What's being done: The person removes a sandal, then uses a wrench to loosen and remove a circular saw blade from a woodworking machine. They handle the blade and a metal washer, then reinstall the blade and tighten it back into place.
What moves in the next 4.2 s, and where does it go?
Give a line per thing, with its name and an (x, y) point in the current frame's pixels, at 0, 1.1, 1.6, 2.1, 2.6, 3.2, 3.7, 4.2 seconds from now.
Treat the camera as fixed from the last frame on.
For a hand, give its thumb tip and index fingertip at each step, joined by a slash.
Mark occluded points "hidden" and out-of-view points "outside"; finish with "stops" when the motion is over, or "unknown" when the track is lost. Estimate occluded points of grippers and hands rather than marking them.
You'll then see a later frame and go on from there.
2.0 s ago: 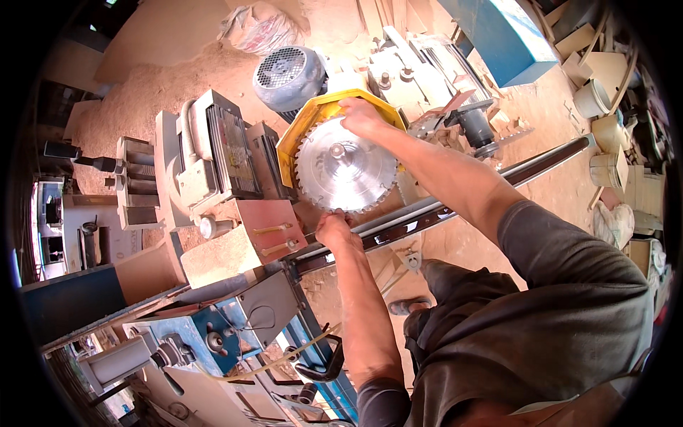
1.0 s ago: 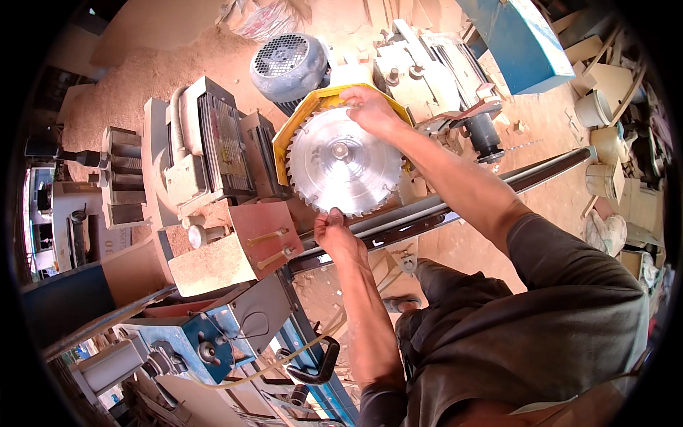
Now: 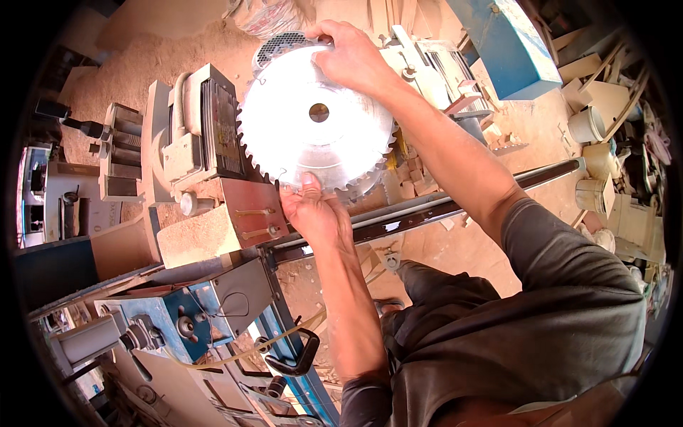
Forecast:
silver circular saw blade: (317, 115) outside outside outside hidden hidden hidden hidden
thin white and blue paper washer: hidden hidden hidden (341, 151) (341, 151) (339, 151) (335, 138) (352, 133)
dark gray metal spacer ring: hidden hidden hidden hidden hidden (337, 153) (328, 143) (343, 141)
left hand: (314, 176)/(297, 164) outside outside (359, 410)/(357, 411) (325, 404)/(313, 408) (350, 166)/(307, 138) (347, 155)/(288, 125) (368, 163)/(297, 125)
right hand: (322, 56)/(317, 37) (391, 335)/(379, 329) (389, 339)/(377, 334) (381, 218)/(373, 210) (374, 168)/(365, 156) (434, 239)/(430, 230) (372, 180)/(365, 168) (352, 162)/(341, 147)

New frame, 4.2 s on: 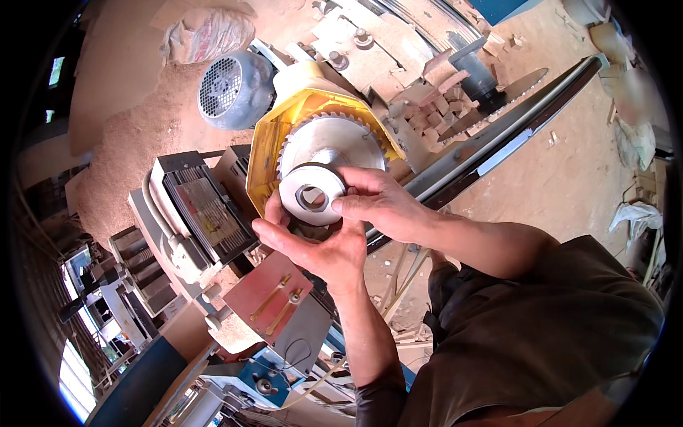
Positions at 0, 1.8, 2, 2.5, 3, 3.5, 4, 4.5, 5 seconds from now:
thin white and blue paper washer: (312, 195) (361, 237) (357, 239) (383, 247) (354, 268) (348, 237) (367, 233) (372, 232) (380, 245)
dark gray metal spacer ring: (314, 191) (364, 230) (361, 233) (387, 241) (441, 239) (444, 234) (400, 235) (406, 236) (411, 238)
left hand: (354, 198)/(250, 220) (354, 226)/(339, 214) (356, 223)/(342, 215) (364, 241)/(364, 231) (330, 263)/(345, 262) (330, 245)/(342, 240) (363, 239)/(354, 231) (359, 235)/(343, 223) (374, 243)/(360, 231)
right hand: (336, 208)/(318, 191) (380, 240)/(367, 230) (382, 241)/(367, 231) (393, 243)/(382, 233) (436, 228)/(429, 230) (441, 222)/(433, 220) (390, 237)/(382, 228) (397, 244)/(395, 231) (407, 246)/(404, 231)

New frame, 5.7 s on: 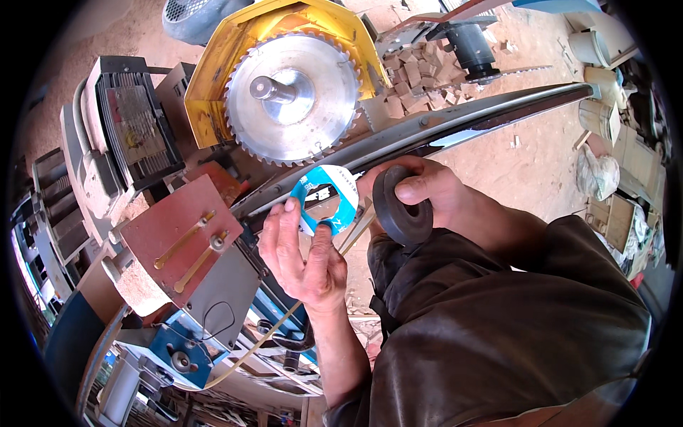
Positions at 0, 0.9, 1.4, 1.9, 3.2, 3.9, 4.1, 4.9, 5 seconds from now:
thin white and blue paper washer: (323, 201) (263, 92) (265, 101) (290, 98) stops
dark gray metal spacer ring: (402, 205) (421, 178) (417, 176) (419, 178) (405, 222) (385, 343) (391, 341) (393, 300) (399, 284)
thick dark metal spacer disc: hidden hidden hidden hidden (321, 399) (329, 381) (326, 381) (335, 360) (330, 337)
left hand: (319, 224)/(322, 219) (246, 113)/(242, 105) (256, 123)/(238, 122) (282, 179)/(276, 171) (374, 274)/(362, 263) (338, 365)/(315, 372) (335, 368)/(310, 374) (310, 373)/(321, 341) (308, 354)/(303, 313)
right hand: (401, 184)/(361, 187) (418, 167)/(405, 161) (413, 165)/(403, 153) (416, 169)/(404, 156) (402, 211)/(389, 208) (379, 345)/(374, 339) (384, 343)/(377, 335) (387, 299)/(381, 292) (393, 282)/(388, 274)

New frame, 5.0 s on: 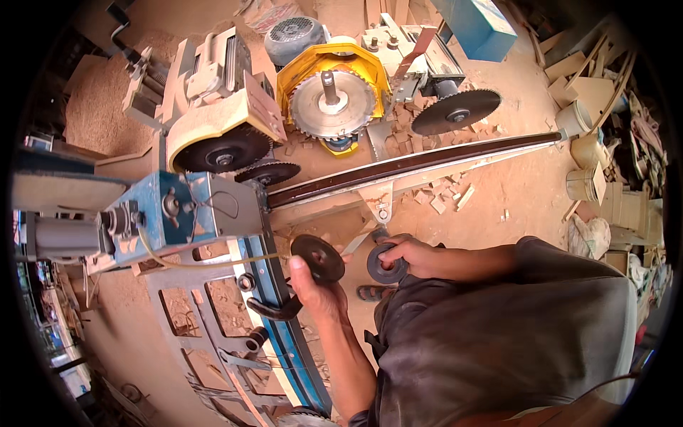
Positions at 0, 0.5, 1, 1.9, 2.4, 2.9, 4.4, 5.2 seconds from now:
silver circular saw blade: (302, 421) (302, 421) (302, 421) (302, 421) (302, 421) (302, 421) (355, 182) (327, 87)
dark gray metal spacer ring: (387, 263) (438, 180) (442, 195) (429, 223) (423, 215) (426, 264) (473, 211) (480, 220)
thick dark metal spacer disc: (317, 259) (326, 72) (321, 79) (329, 81) (331, 98) (331, 98) (331, 98) hidden
left hand: (292, 260)/(298, 235) (346, 80)/(308, 49) (338, 92)/(317, 53) (341, 91)/(319, 50) (322, 132)/(296, 102) (341, 363)/(329, 357) (344, 245)/(335, 245) (321, 127)/(312, 132)
right hand: (382, 255)/(377, 253) (439, 172)/(432, 171) (443, 187)/(438, 185) (429, 216)/(423, 216) (424, 209)/(421, 206) (424, 254)/(420, 254) (473, 202)/(467, 201) (484, 212)/(479, 211)

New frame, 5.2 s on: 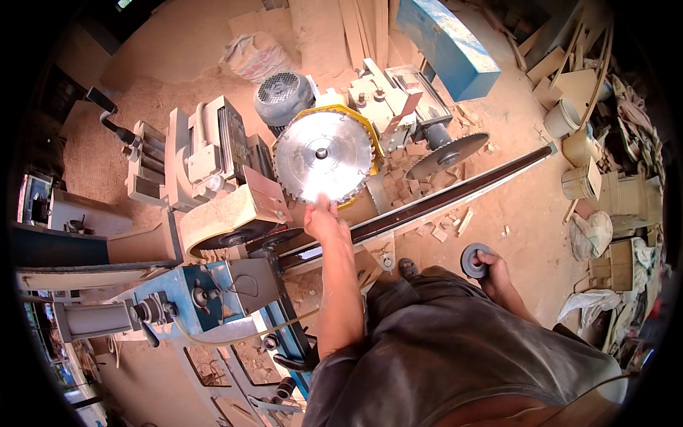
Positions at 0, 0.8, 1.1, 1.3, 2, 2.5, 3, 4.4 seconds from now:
dark gray metal spacer ring: (477, 260) (444, 247) (449, 239) (455, 234) (435, 201) (421, 186) (331, 149) (318, 151)
left hand: (321, 194)/(313, 200) (323, 181)/(312, 188) (315, 185)/(305, 186) (303, 186)/(295, 185) (312, 191)/(308, 190) (317, 194)/(312, 195) (338, 295)/(327, 295) (354, 416)/(349, 415)
right hand: (480, 252)/(475, 252) (445, 237)/(440, 237) (449, 229)/(444, 228) (453, 227)/(449, 226) (434, 194)/(427, 193) (417, 175)/(410, 174) (329, 149)/(324, 144) (385, 217)/(378, 205)

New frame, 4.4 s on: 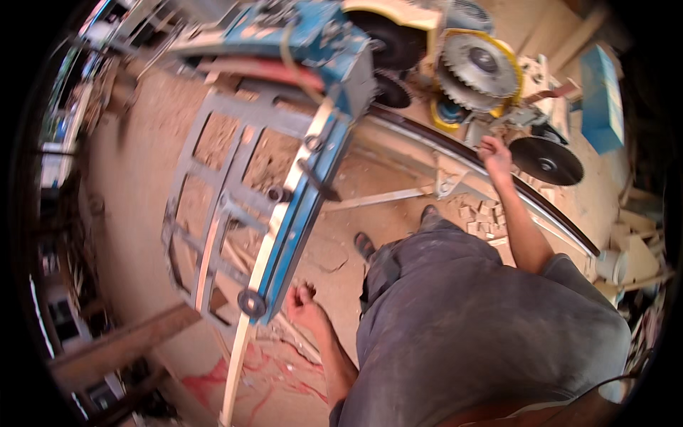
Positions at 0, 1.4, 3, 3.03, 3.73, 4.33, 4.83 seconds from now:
black metal flange disc: (252, 303) (459, 136) (472, 72) (472, 72) (472, 72) (472, 72) hidden
black cylindrical metal sleeve: (280, 194) (280, 194) (280, 194) (280, 194) (280, 196) (449, 116) (492, 59)
left hand: (301, 288)/(296, 284) (357, 210)/(337, 177) (294, 238)/(275, 225) (292, 240)/(273, 228) (247, 253)/(235, 247) (275, 180)/(268, 177) (271, 185)/(267, 186)
right hand: (481, 149)/(483, 137) (465, 127)/(451, 114) (411, 141)/(400, 128) (394, 151)/(379, 140) (291, 204)/(277, 196) (446, 125)/(445, 109) (489, 70)/(488, 55)

